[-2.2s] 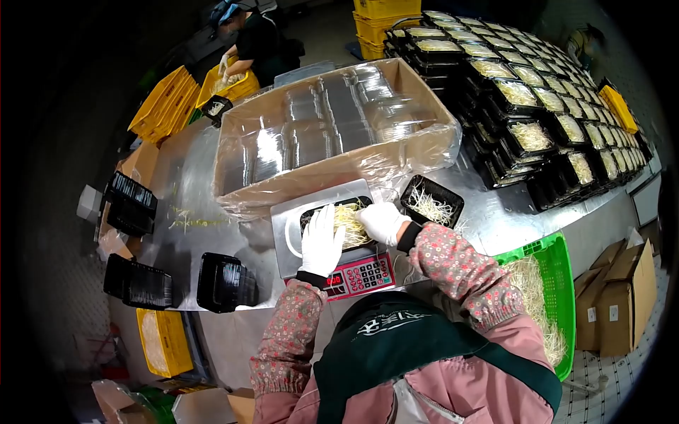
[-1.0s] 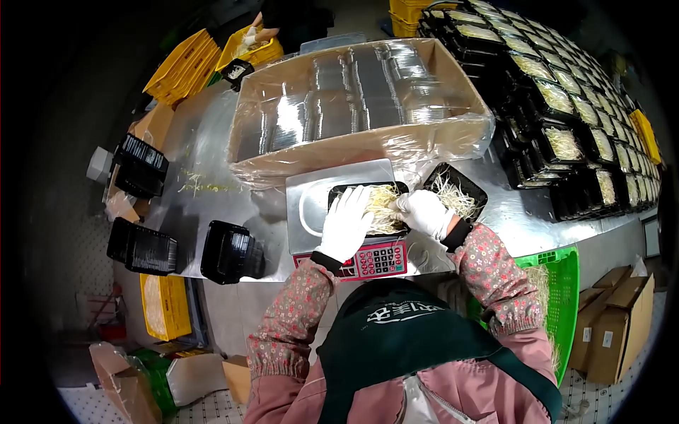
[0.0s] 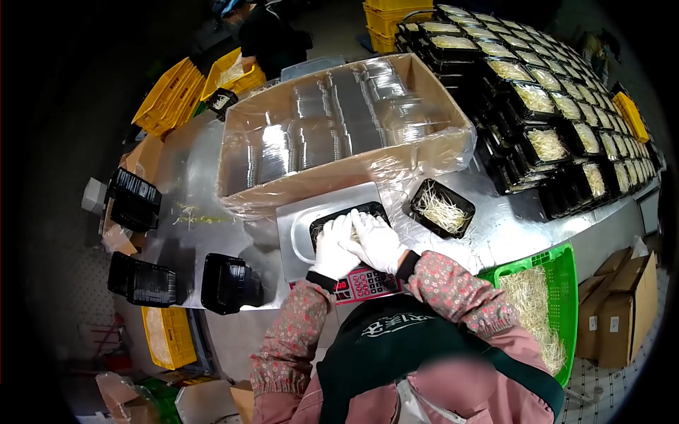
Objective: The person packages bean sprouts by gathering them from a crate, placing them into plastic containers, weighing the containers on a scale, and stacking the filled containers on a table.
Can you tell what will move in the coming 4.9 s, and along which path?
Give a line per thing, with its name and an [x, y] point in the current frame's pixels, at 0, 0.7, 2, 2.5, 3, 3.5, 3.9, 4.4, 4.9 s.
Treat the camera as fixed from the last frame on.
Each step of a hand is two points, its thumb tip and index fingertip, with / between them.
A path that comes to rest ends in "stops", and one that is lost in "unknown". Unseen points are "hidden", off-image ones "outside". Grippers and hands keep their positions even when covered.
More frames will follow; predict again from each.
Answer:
black plastic container of bean sprouts: [350, 228] [350, 228] [350, 228] [350, 232] [349, 233] [349, 234] [343, 227] [337, 227] [392, 223]
clear plastic lid: hidden [407, 121] [343, 236] [349, 233] [348, 234] [348, 235] [343, 227] [336, 226] [396, 222]
left hand: [361, 243]/[353, 217] [367, 241]/[347, 211] [315, 241]/[308, 228] [315, 229]/[315, 217] [312, 227]/[313, 216] [312, 250]/[312, 248] [318, 255]/[315, 252] [343, 242]/[358, 246] [358, 243]/[365, 248]
right hand: [343, 246]/[356, 214] [422, 121]/[421, 112] [372, 217]/[367, 208] [362, 202]/[367, 204] [363, 204]/[373, 206] [383, 220]/[389, 222] [382, 228]/[386, 226] [311, 225]/[312, 198] [412, 210]/[410, 206]

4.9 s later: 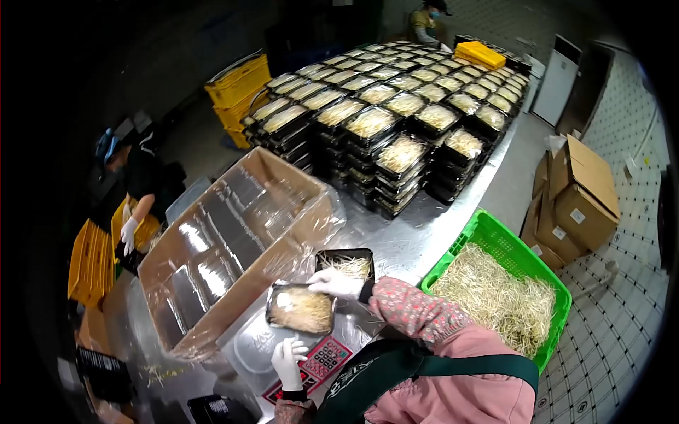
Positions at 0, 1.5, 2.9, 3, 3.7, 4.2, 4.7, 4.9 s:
black plastic container of bean sprouts: [301, 310] [474, 133] stops
clear plastic lid: [301, 308] [471, 129] stops
left hand: [285, 340]/[294, 340] [340, 311]/[331, 294] [477, 274]/[473, 270] [480, 269]/[476, 272] [487, 281]/[486, 282] [470, 287]/[469, 284] [462, 275]/[462, 272] [451, 276]/[452, 269]
right hand: [310, 290]/[309, 288] [465, 255]/[470, 245] [559, 293]/[564, 284] [561, 284]/[567, 272] [490, 289]/[489, 286] [497, 302]/[501, 296] [502, 304]/[508, 303] [503, 305]/[507, 304]

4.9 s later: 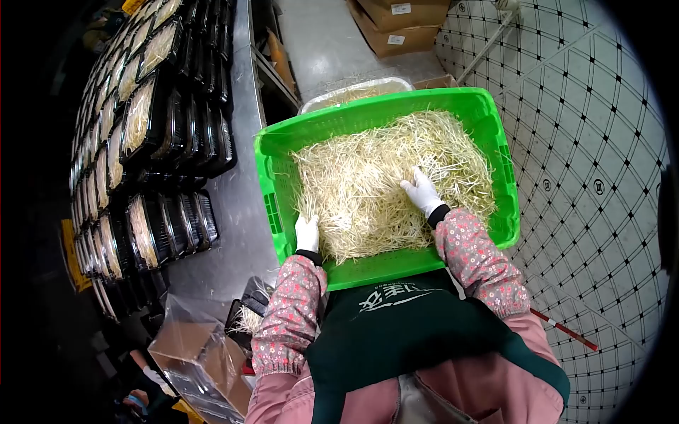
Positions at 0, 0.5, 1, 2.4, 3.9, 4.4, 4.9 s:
black plastic container of bean sprouts: [247, 321] [247, 321] [247, 321] [247, 321] [247, 321] [250, 320] [251, 342]
handful of bean sprouts: hidden hidden hidden [361, 212] [356, 222] [369, 202] [353, 187]
left hand: [316, 216]/[311, 203] [340, 206]/[349, 199] [335, 177]/[317, 157] [363, 229]/[354, 180] [226, 348]/[219, 353] [248, 343]/[249, 340] [243, 365]/[232, 357]
right hand: [401, 181]/[407, 169] [354, 206]/[359, 186] [351, 160]/[361, 131] [374, 211]/[351, 177] [363, 246]/[346, 203] [373, 225]/[358, 187] [359, 223]/[339, 187]

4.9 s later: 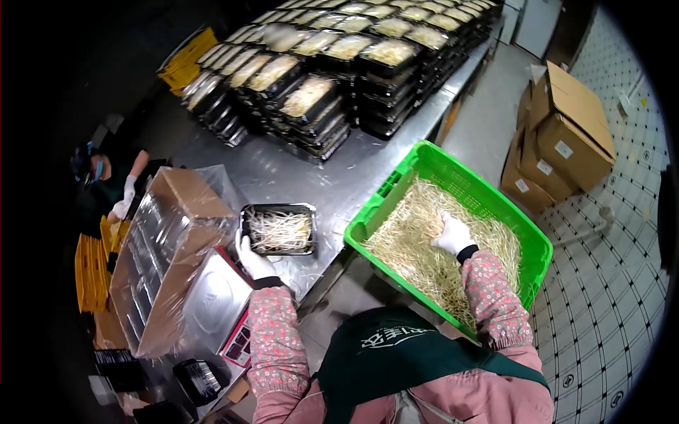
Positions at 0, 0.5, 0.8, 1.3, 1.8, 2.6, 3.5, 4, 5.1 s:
black plastic container of bean sprouts: [278, 230] [216, 274] [200, 304] stops
handful of bean sprouts: [436, 227] [214, 264] [185, 313] [186, 307] stops
left hand: [244, 237]/[243, 225] [212, 284]/[193, 271] [196, 318]/[186, 312] [196, 311]/[183, 299] [198, 308]/[187, 298] [174, 330]/[169, 321] [203, 303]/[185, 294] [210, 300]/[195, 292] [164, 323]/[158, 319]
right hand: [432, 242]/[440, 212] [218, 275]/[212, 268] [199, 311]/[190, 307] [208, 299]/[184, 285] [197, 277]/[199, 273] [176, 253]/[176, 248] [192, 282]/[181, 263] [177, 298]/[174, 282] [172, 285]/[157, 265]

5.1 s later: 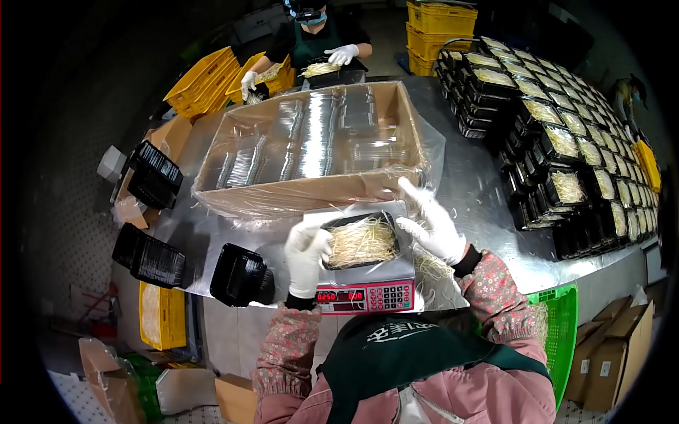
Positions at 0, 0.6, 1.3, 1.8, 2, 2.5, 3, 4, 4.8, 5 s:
black plastic container of bean sprouts: [359, 242] [360, 243] [364, 248] [448, 269] [534, 194] [577, 180] stops
empty black plastic container: [237, 275] [237, 275] [237, 275] [237, 275] [237, 275] [237, 275] [239, 275] [208, 243] [481, 259] [482, 250]
clear plastic lid: [359, 235] [361, 242] [366, 248] [451, 269] [536, 192] [579, 176] stops
handful of bean sprouts: [359, 243] [360, 245] [364, 250] [449, 271] [534, 193] [578, 176] stops
left hand: [323, 234]/[317, 221] [325, 229]/[328, 226] [330, 272]/[328, 267] [403, 250]/[400, 236] [420, 236]/[424, 220] [303, 240]/[287, 228] [238, 279]/[237, 277] [214, 253]/[211, 260] [471, 277]/[491, 267] [519, 326]/[532, 313]
right hand: [399, 224]/[400, 189] [385, 218]/[386, 221] [393, 260]/[403, 256] [467, 260]/[467, 251] [549, 204]/[554, 204] [577, 203]/[575, 202] [470, 240]/[475, 228] [569, 193]/[590, 174] outside [532, 403]/[541, 406]

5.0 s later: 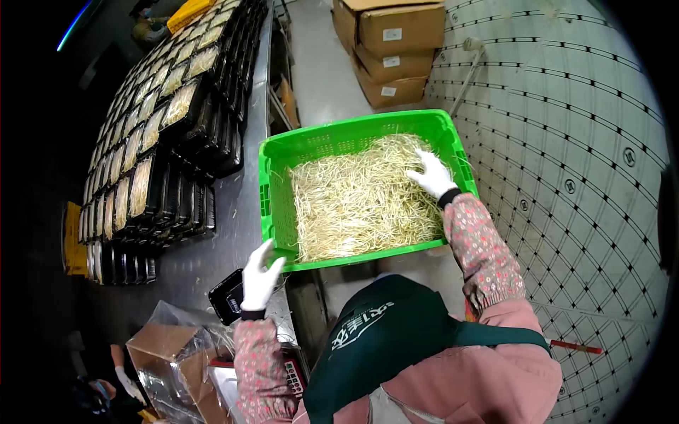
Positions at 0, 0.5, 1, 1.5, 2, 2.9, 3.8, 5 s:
left hand: [282, 262]/[269, 242] [334, 249]/[332, 207] [324, 227]/[320, 201] [318, 234]/[307, 217] [311, 225]/[301, 214] [335, 187]/[330, 168] [321, 191]/[314, 173] [333, 240]/[332, 200]
right hand: [408, 173]/[417, 150] [360, 236]/[338, 208] [364, 178]/[368, 147] [343, 162]/[342, 149] [373, 161]/[374, 155] [364, 178]/[356, 160] [348, 174]/[347, 156] [352, 197]/[345, 164]

